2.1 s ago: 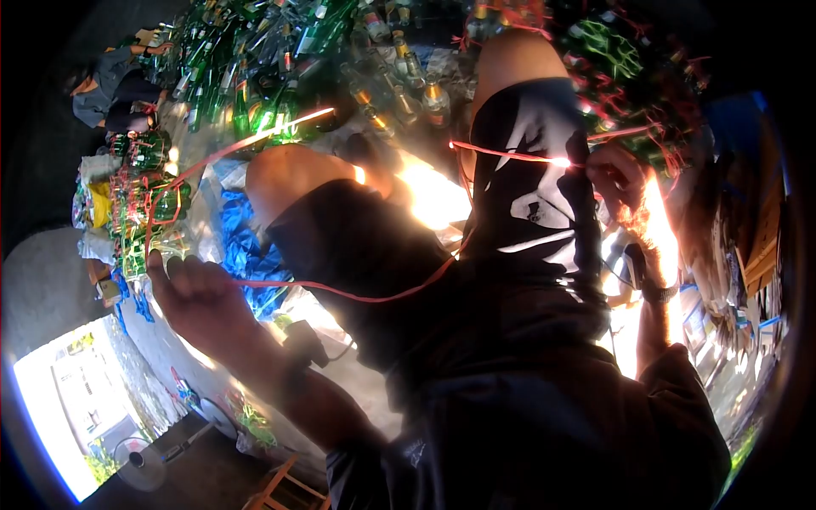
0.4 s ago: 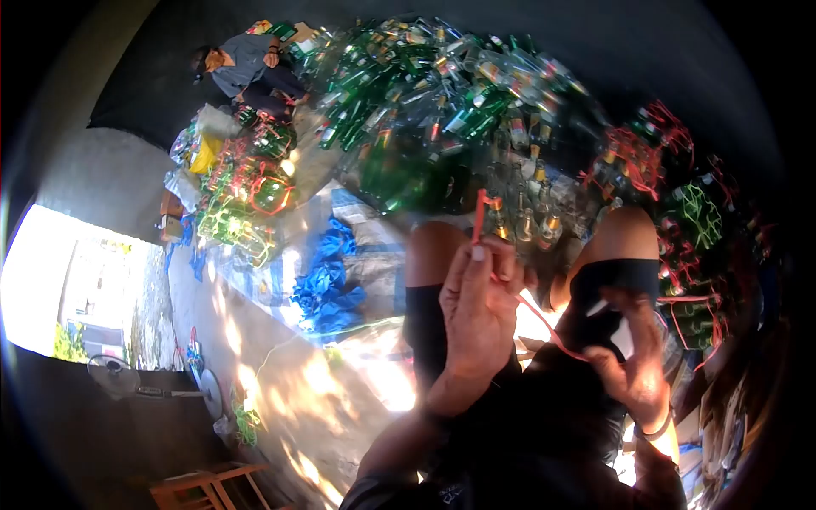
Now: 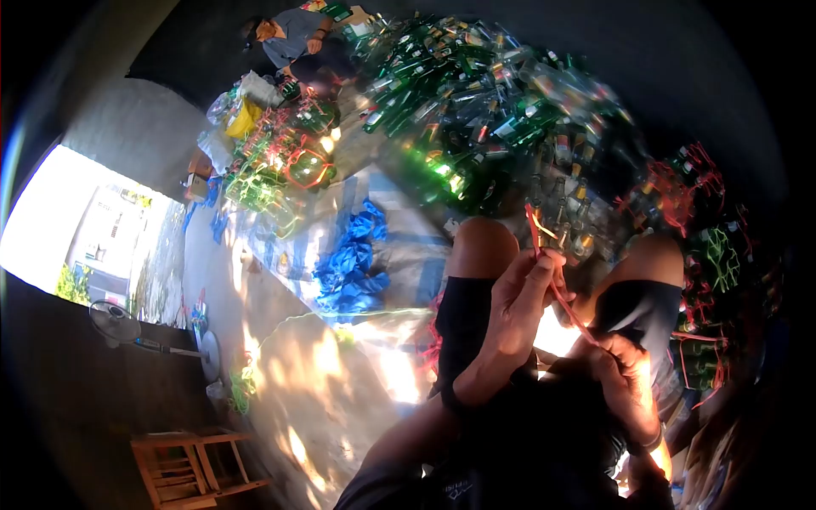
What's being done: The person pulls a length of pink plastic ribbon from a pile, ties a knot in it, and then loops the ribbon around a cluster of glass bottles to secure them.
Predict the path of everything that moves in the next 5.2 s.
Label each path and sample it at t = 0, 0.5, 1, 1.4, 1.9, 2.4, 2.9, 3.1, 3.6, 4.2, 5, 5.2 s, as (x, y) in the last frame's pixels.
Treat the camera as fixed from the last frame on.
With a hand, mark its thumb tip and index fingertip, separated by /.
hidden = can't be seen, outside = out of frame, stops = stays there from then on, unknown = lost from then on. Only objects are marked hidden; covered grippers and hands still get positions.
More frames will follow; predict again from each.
pink plastic ribbon: (570, 314) (588, 327) (608, 345) (606, 335) (600, 326) (593, 318) (588, 317) (589, 318) (588, 323) (609, 295) (591, 169) (582, 173)
left hand: (547, 257)/(563, 261) (553, 290)/(553, 275) (587, 339)/(592, 329) (578, 344)/(575, 341) (557, 336)/(556, 336) (543, 325)/(541, 323) (538, 319)/(534, 322) (537, 320)/(535, 324) (534, 324)/(535, 326) (551, 276)/(549, 278) (520, 129)/(520, 139) (519, 142)/(518, 150)
right hand: (597, 347)/(590, 350) (612, 347)/(612, 349) (623, 342)/(622, 349) (635, 328)/(636, 332) (641, 314)/(641, 318) (635, 310)/(637, 314) (638, 308)/(638, 315) (638, 310)/(639, 317) (640, 314)/(641, 321) (656, 312)/(656, 315) (658, 218)/(655, 225) (642, 205)/(640, 214)

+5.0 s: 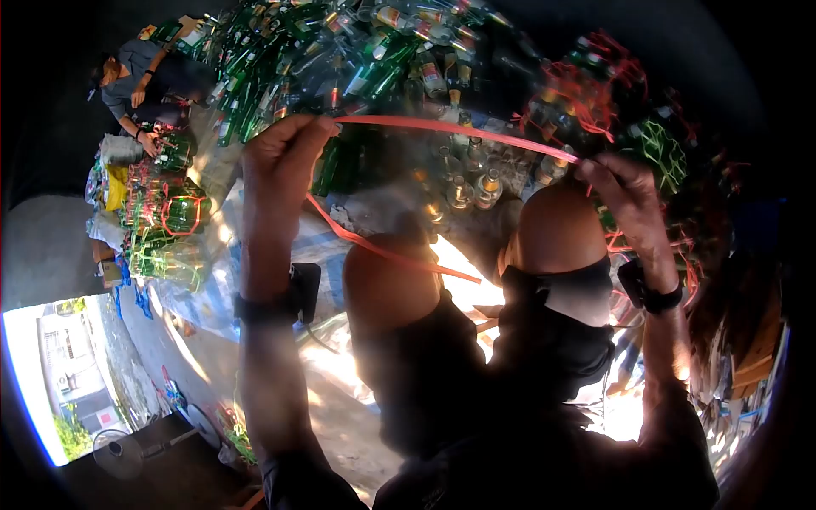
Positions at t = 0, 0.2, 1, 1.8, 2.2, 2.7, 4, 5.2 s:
pink plastic ribbon: (459, 129) (452, 125) (437, 116) (400, 215) (517, 211) (517, 211) hidden hidden
left hand: (327, 118)/(335, 129) (348, 119)/(353, 128) (381, 130)/(382, 137) (402, 167)/(399, 161) (412, 173)/(408, 167) (408, 177)/(410, 174) (469, 228)/(468, 234) (448, 215)/(454, 221)
right hand: (585, 163)/(581, 171) (554, 141)/(553, 151) (491, 112)/(493, 121) (486, 152)/(489, 164) (484, 166)/(486, 166) (485, 179)/(483, 163) (492, 200)/(490, 192) (487, 198)/(484, 189)

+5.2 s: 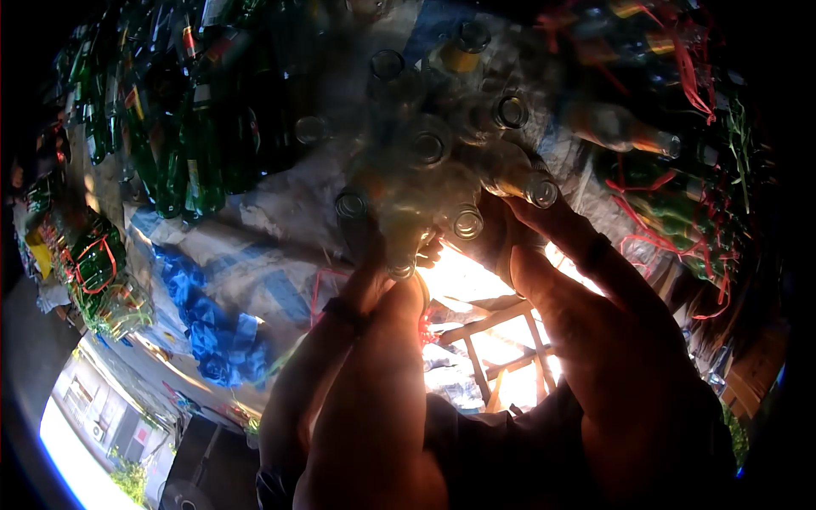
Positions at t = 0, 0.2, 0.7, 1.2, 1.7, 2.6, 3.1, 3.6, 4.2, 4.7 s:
pink plastic ribbon: hidden hidden hidden hidden (503, 170) (514, 197) (508, 138) (504, 136) (497, 127) (494, 125)
left hand: (427, 210)/(437, 215) (430, 208)/(440, 213) (437, 201)/(448, 208) (441, 205)/(451, 212) (441, 263)/(447, 267) (465, 243)/(471, 249) (499, 220)/(505, 234) (515, 201)/(520, 208) (520, 201)/(512, 213) (511, 200)/(502, 213)
right hand: (498, 181)/(493, 165) (498, 179)/(493, 162) (501, 193)/(498, 184) (501, 193)/(498, 189) (489, 205)/(493, 192) (509, 222)/(510, 226) (517, 230)/(518, 238) (523, 234)/(527, 254) (533, 202)/(526, 215) (536, 190)/(533, 209)

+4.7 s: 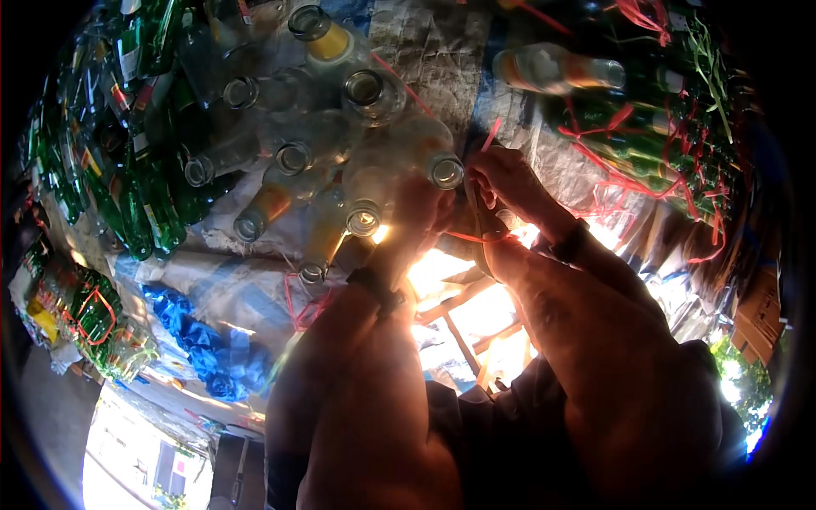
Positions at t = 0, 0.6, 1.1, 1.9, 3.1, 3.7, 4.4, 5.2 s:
pink plastic ribbon: (414, 97) (414, 99) (413, 97) (416, 100) (409, 96) (409, 95) (407, 92) (396, 82)
left hand: (450, 170)/(440, 187) (437, 165)/(438, 164) (433, 159)/(435, 164) (445, 152)/(446, 164) (439, 156)/(436, 171) (425, 156)/(441, 166) (429, 164)/(433, 172) (431, 167)/(430, 175)
right hand: (474, 155)/(476, 176) (478, 146)/(481, 166) (481, 132)/(483, 154) (459, 124)/(464, 147) (449, 156)/(444, 152) (466, 122)/(463, 126) (455, 98)/(450, 92) (429, 74)/(415, 81)

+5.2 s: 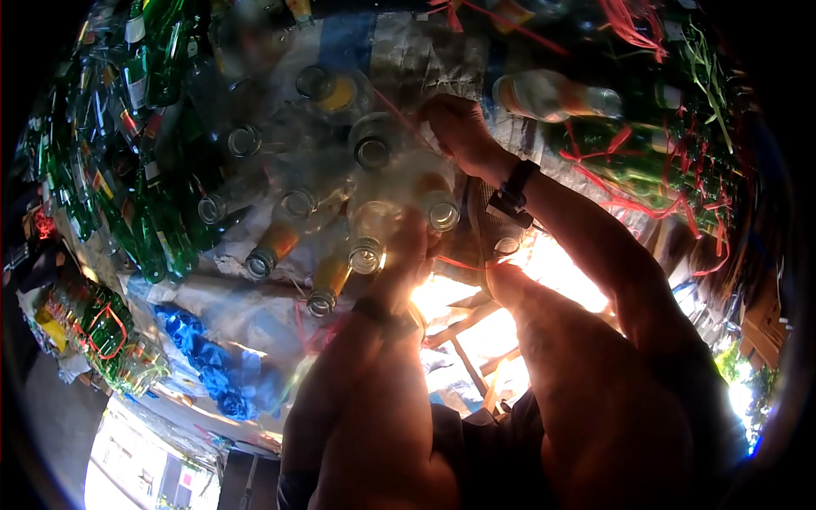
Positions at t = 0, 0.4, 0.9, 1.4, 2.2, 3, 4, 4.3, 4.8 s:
pink plastic ribbon: (398, 115) (398, 115) (411, 127) (416, 131) stops
left hand: (435, 198)/(434, 206) (436, 193)/(433, 205) (443, 182)/(448, 205) (446, 189)/(457, 198) (452, 193)/(453, 200) (439, 194)/(456, 200) (450, 196)/(446, 211) (436, 188)/(436, 207) (445, 202)/(442, 201)
right hand: (430, 105)/(416, 113) (450, 115)/(440, 114) (475, 150)/(464, 146) (476, 162)/(464, 156) (448, 178)/(449, 183) (446, 184)/(445, 187) (445, 187)/(443, 191) stops

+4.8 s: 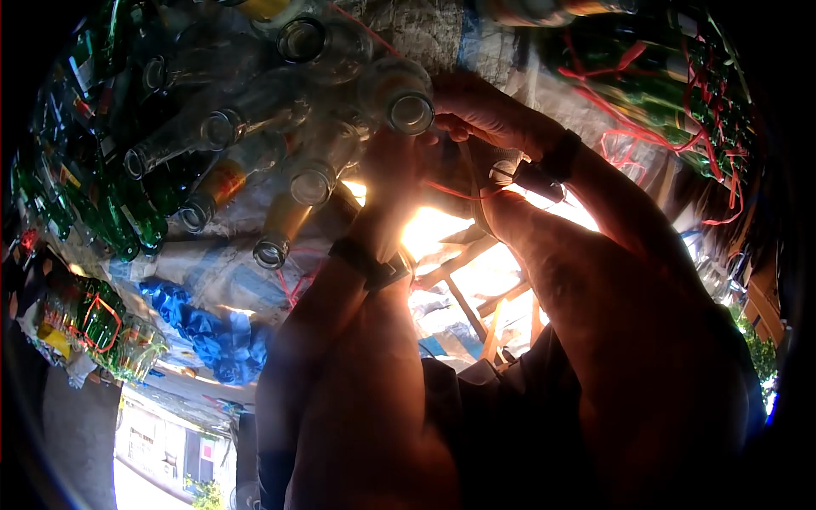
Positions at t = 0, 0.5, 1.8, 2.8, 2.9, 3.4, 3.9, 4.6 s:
left hand: (426, 123)/(423, 123) (419, 117)/(421, 121) (414, 121)/(407, 116) (423, 109)/(422, 112) (423, 110)/(421, 112) (427, 112)/(424, 110) (418, 109)/(417, 108) (424, 111)/(430, 109)

